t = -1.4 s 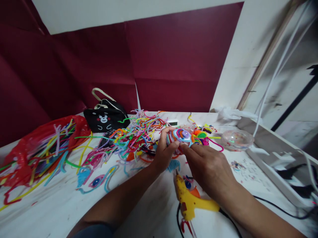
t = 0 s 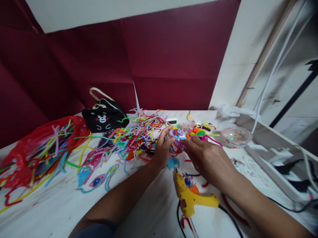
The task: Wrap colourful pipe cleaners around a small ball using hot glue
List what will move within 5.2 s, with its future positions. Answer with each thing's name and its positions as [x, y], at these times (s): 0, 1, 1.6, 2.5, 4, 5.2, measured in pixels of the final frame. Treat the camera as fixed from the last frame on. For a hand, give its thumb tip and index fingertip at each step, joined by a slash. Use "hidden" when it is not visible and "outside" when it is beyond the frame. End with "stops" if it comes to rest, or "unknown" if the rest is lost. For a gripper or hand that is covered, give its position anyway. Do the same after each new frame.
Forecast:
ball wrapped in colourful pipe cleaners: [176, 138] [178, 140] [179, 140] [168, 134] [169, 129] [171, 131]
yellow hot glue gun: [189, 196] [189, 196] [189, 196] [189, 196] [214, 153] [218, 161]
left hand: [176, 138]/[174, 128] [176, 137]/[176, 128] [177, 139]/[176, 130] [162, 128]/[162, 121] [162, 130]/[164, 119] [167, 134]/[168, 120]
right hand: [191, 149]/[181, 148] [191, 142]/[191, 146] [190, 142]/[189, 146] [209, 194]/[188, 188] [217, 179]/[201, 155] [218, 188]/[205, 163]

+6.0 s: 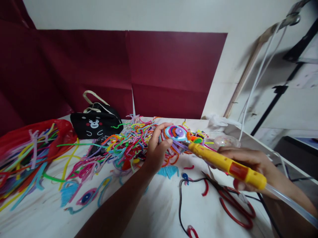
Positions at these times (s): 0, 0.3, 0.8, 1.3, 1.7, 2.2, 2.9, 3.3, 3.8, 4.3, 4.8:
right hand: [232, 190]/[214, 161] [232, 192]/[213, 168] [228, 194]/[213, 169] [231, 197]/[216, 171] [229, 191]/[217, 167] [228, 193]/[215, 171] [230, 197]/[216, 173] [229, 195]/[216, 172] [223, 189]/[220, 170] [221, 190]/[220, 179] [225, 192]/[219, 178]

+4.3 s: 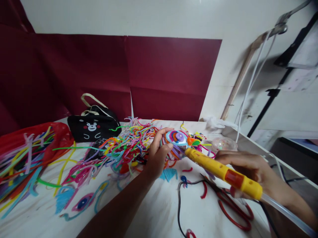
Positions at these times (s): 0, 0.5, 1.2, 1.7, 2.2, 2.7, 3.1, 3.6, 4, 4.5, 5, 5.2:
yellow hot glue gun: [223, 173] [225, 172] [227, 171] [225, 172] [223, 174] [226, 174] [229, 172] [228, 175] [183, 205] [183, 208] stops
left hand: [172, 144]/[171, 132] [170, 144]/[169, 131] [169, 142]/[169, 133] [171, 143]/[169, 132] [173, 145]/[171, 133] [171, 145]/[170, 132] [170, 143]/[169, 131] [165, 138]/[164, 126] unknown
right hand: [217, 192]/[216, 181] [221, 193]/[216, 180] [228, 195]/[217, 174] [227, 193]/[215, 178] [226, 199]/[214, 184] [230, 197]/[217, 183] [222, 195]/[218, 175] [220, 194]/[218, 176] [194, 215]/[184, 205] [189, 159]/[186, 152] [183, 142]/[185, 148] [184, 141]/[184, 146]

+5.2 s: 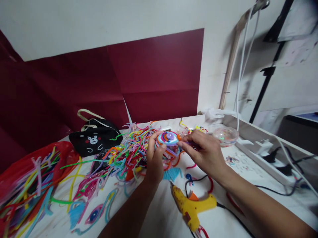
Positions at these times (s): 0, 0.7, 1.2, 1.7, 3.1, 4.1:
right hand: [178, 140]/[181, 146] [175, 143]/[183, 141] [173, 143]/[180, 136] [173, 143]/[180, 136] [173, 144]/[181, 138] [176, 142]/[182, 139]

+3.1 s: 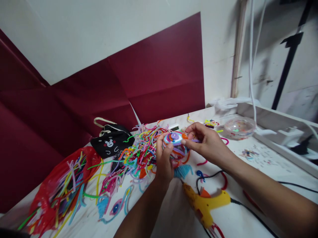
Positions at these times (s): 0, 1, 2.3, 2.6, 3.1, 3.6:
right hand: [177, 142]/[185, 135] [180, 139]/[186, 136] [180, 147]/[185, 138] [196, 133]/[197, 131] unknown

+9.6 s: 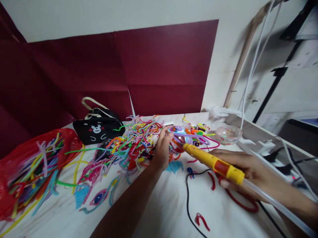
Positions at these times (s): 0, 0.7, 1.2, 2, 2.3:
yellow hot glue gun: [214, 163] [204, 167] [201, 172] stops
right hand: [209, 180]/[204, 171] [210, 174]/[194, 169] [203, 177]/[195, 175] [204, 177]/[196, 172] [205, 176]/[198, 172]

